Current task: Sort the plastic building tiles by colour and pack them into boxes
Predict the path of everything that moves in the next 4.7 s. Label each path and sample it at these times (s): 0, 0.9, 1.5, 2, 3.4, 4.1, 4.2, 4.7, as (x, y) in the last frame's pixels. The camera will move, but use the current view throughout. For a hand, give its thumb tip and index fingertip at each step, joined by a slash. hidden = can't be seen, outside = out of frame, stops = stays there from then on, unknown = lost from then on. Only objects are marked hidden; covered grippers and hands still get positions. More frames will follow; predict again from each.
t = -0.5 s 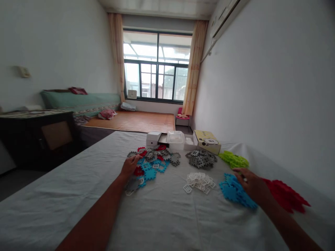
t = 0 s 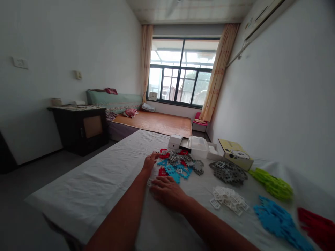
grey open-frame tile: (198, 167) (198, 167) (198, 167) (198, 167) (206, 165) hidden hidden hidden
grey toothed tile: hidden (189, 170) (196, 167) (224, 164) hidden hidden hidden hidden
left hand: (155, 151)/(161, 155) (167, 158)/(170, 162) (167, 158)/(169, 162) (168, 159)/(169, 162) stops
right hand: (157, 198)/(147, 192) (191, 162)/(187, 161) (195, 170)/(192, 168) (227, 160)/(226, 161) (207, 170)/(206, 171) (186, 180)/(181, 172) (189, 177)/(182, 170) (188, 174)/(183, 168)

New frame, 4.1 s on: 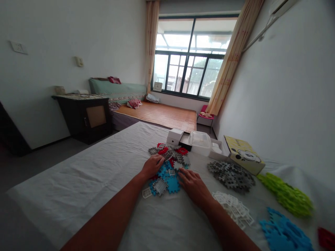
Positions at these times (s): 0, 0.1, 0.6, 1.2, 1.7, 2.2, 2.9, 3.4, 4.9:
grey toothed tile: (178, 166) (178, 166) (179, 167) (223, 167) (223, 167) hidden hidden hidden hidden
grey perforated tile: hidden hidden hidden hidden (180, 166) (178, 172) (175, 171) (174, 172) (224, 166)
right hand: (182, 182)/(177, 173) (185, 181)/(178, 172) (184, 177)/(179, 170) (223, 164)/(224, 160) (184, 171)/(183, 163) (182, 181)/(182, 166) (196, 171)/(193, 163) (178, 177)/(176, 176) (224, 164)/(228, 160)

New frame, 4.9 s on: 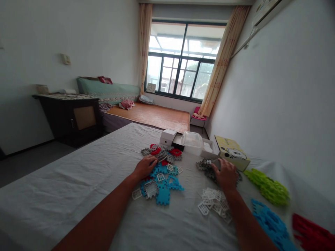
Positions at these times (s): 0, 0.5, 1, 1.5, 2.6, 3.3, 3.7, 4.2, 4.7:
grey square frame tile: (151, 189) (151, 190) (206, 165) hidden hidden hidden hidden hidden hidden
blue toothed tile: (175, 184) (175, 184) (175, 184) (174, 184) (266, 215) hidden hidden hidden hidden
blue solid square tile: (163, 196) (163, 196) (163, 196) (163, 196) (163, 196) (172, 196) (283, 225) hidden hidden
right hand: (214, 163)/(218, 159) (149, 203)/(146, 194) (208, 163)/(208, 159) (177, 191)/(172, 180) (258, 211)/(256, 206) (174, 198)/(171, 196) (284, 223)/(284, 222) (266, 213)/(265, 207) (169, 191)/(168, 182)

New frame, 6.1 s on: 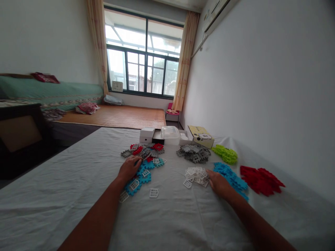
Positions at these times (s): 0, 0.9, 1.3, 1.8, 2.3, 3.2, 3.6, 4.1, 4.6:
blue perforated tile: (160, 162) (161, 163) (164, 167) (164, 167) (158, 168) (166, 169) (221, 165) hidden hidden
right hand: (211, 180)/(203, 172) (167, 164)/(160, 158) (188, 163)/(186, 165) (185, 180)/(182, 174) (155, 167)/(154, 168) (166, 174)/(163, 166) (219, 166)/(218, 162) (236, 178)/(235, 165) (189, 185)/(182, 178)

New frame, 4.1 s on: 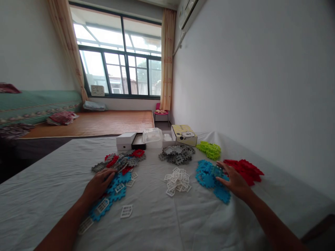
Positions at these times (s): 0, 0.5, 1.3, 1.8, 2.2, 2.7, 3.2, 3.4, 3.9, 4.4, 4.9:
white window tile: (127, 211) (127, 211) (127, 211) (127, 211) (127, 211) (132, 211) (165, 178) hidden hidden hidden hidden
small white window tile: (135, 175) (135, 175) (148, 182) (181, 170) hidden hidden hidden hidden hidden hidden hidden
blue toothed tile: hidden hidden hidden hidden hidden hidden (91, 226) (91, 226) (111, 208) (162, 165) (186, 175)
left hand: (115, 174)/(117, 172) (114, 175)/(118, 174) (115, 176)/(119, 175) (115, 176)/(119, 175) (115, 174)/(119, 177) (110, 172)/(114, 176) (114, 175)/(116, 181) (120, 175)/(124, 179) (114, 173)/(119, 175) (113, 173)/(117, 177) (115, 174)/(117, 179)
right hand: (217, 176)/(217, 163) (165, 197)/(158, 189) (146, 184)/(146, 182) (180, 170)/(179, 170) (165, 178)/(164, 172) (132, 211)/(126, 214) (161, 177)/(159, 173) (145, 195)/(141, 191) (145, 197)/(132, 188) (173, 164)/(175, 157) (187, 169)/(188, 163)

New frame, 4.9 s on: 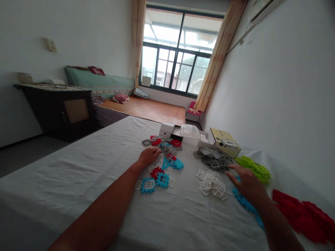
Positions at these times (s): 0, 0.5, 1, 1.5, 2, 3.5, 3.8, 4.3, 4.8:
blue solid tile: (178, 165) (179, 165) (202, 160) hidden hidden hidden hidden hidden hidden
white window tile: (171, 182) (171, 182) (171, 182) (171, 182) (171, 182) (171, 182) (171, 180) (180, 187) (185, 182)
right hand: (226, 175)/(227, 169) (180, 168)/(177, 162) (208, 158)/(205, 154) (227, 169)/(225, 165) (182, 177)/(175, 162) (200, 178)/(196, 176) (171, 186)/(169, 179) (200, 170)/(197, 171) (187, 178)/(183, 179)

